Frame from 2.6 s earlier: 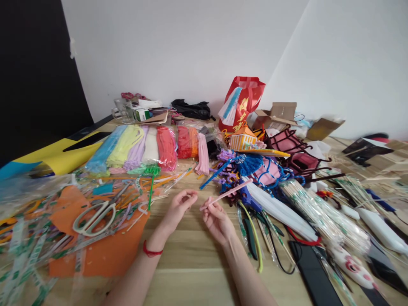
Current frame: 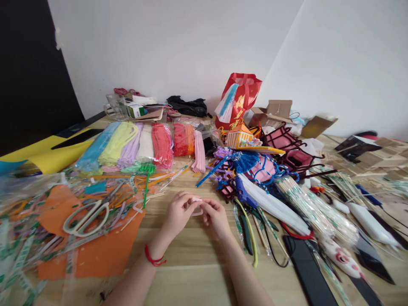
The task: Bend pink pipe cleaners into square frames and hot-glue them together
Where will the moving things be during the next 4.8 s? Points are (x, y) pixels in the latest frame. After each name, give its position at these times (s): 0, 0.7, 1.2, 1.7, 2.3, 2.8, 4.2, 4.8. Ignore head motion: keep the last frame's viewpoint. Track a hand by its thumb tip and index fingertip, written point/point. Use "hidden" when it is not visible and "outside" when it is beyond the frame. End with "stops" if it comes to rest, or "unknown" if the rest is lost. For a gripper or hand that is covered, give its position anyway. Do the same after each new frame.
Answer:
left hand: (199, 202)/(199, 202) (197, 202)/(197, 205) (195, 207)/(199, 210) (195, 207)/(198, 209) (196, 207)/(198, 207) (199, 205)/(201, 205) (198, 208)/(200, 210) (196, 203)/(198, 203)
right hand: (201, 202)/(200, 204) (198, 207)/(195, 210) (200, 208)/(195, 210) (200, 209)/(197, 213) (200, 209)/(200, 214) (201, 208)/(200, 216) (197, 211)/(197, 218) (201, 203)/(197, 209)

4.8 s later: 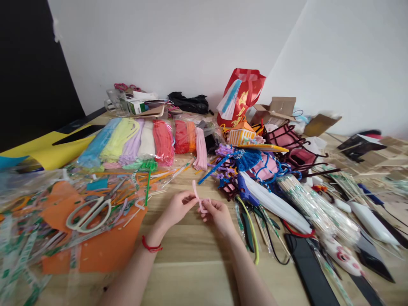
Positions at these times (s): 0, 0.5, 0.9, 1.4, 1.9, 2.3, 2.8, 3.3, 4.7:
pink pipe cleaner: (198, 200) (201, 196) (210, 198) (212, 198) (212, 203) (215, 198) (216, 196) (217, 197) (214, 195)
left hand: (198, 200)/(200, 201) (202, 204)/(201, 206) (207, 214)/(205, 217) (201, 198)/(201, 209) (200, 197)/(201, 204) (201, 199)/(202, 199) (203, 199)/(204, 200) (204, 199)/(203, 203) (196, 191)/(195, 201)
right hand: (204, 201)/(199, 206) (202, 202)/(202, 200) (207, 201)/(206, 198) (210, 200)/(209, 199) (206, 202)/(205, 201) (205, 202)/(203, 201) (208, 201)/(207, 198) (209, 200)/(208, 198) (211, 197)/(206, 197)

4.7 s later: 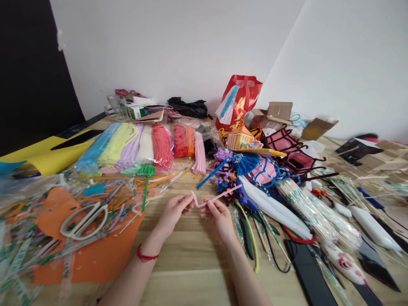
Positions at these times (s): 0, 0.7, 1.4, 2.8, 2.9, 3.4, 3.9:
pink pipe cleaner: (212, 200) (196, 206) (195, 207) stops
left hand: (194, 196)/(193, 206) (197, 206)/(196, 211) (198, 206)/(196, 210) (196, 205)/(195, 208) (197, 207)/(196, 208) (198, 206)/(200, 207) (200, 206)/(202, 206)
right hand: (209, 202)/(204, 202) (197, 216)/(193, 217) (197, 214)/(194, 216) (199, 210)/(197, 215) (199, 210)/(197, 216) (201, 207)/(199, 208) (205, 207)/(201, 207)

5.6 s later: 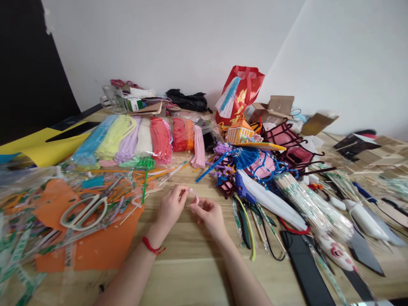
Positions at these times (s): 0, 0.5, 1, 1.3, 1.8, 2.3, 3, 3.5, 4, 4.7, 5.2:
pink pipe cleaner: (194, 196) (197, 187) (194, 192) (193, 193) (195, 206) (195, 206) (196, 207) (197, 207) (196, 209) (195, 207) (190, 205)
left hand: (188, 192)/(190, 191) (193, 192)/(194, 188) (199, 196)/(200, 200) (198, 198)/(195, 206) (198, 203)/(195, 212) (199, 199)/(197, 208) (201, 201)/(199, 210) (201, 202)/(200, 209) (200, 200)/(199, 208) (198, 201)/(196, 206) (195, 197)/(194, 198)
right hand: (192, 204)/(192, 205) (205, 195)/(202, 197) (204, 196)/(201, 198) (207, 196)/(206, 197) (204, 200)/(200, 200) (206, 201)/(201, 197) (207, 201)/(202, 196) (209, 201)/(202, 195) (207, 202)/(199, 195) (207, 200)/(202, 195) (205, 201)/(200, 199)

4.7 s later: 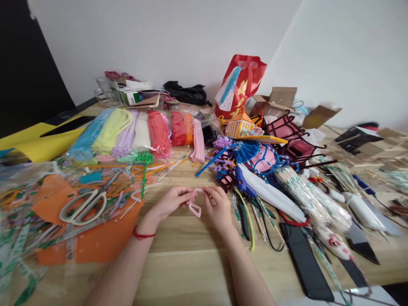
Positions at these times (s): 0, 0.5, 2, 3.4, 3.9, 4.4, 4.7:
pink pipe cleaner: (194, 201) (190, 199) (194, 190) (196, 197) (194, 193) stops
left hand: (197, 195)/(196, 200) (194, 191)/(194, 193) (193, 193)/(194, 200) (195, 198)/(194, 208) (194, 195)/(191, 206) (190, 194)/(188, 202) (191, 195)/(189, 203)
right hand: (207, 194)/(201, 190) (204, 195)/(199, 194) (203, 195)/(199, 191) (201, 198)/(196, 201) (203, 198)/(198, 198) (203, 196)/(201, 198) (204, 195)/(202, 196)

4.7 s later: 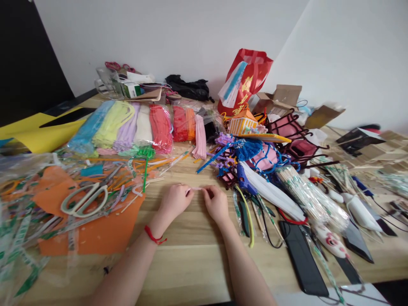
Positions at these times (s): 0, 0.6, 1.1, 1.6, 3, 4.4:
pink pipe cleaner: (196, 188) (192, 190) (190, 190) (191, 191) (191, 189) (188, 202)
left hand: (192, 191)/(190, 198) (191, 189)/(194, 190) (192, 192)/(193, 196) (193, 190)/(196, 194) (192, 189)/(194, 190) (194, 196)/(191, 203)
right hand: (205, 191)/(203, 192) (204, 190)/(200, 192) (204, 189)/(201, 191) (200, 191)/(196, 191) (205, 191)/(200, 191) (197, 195)/(193, 196)

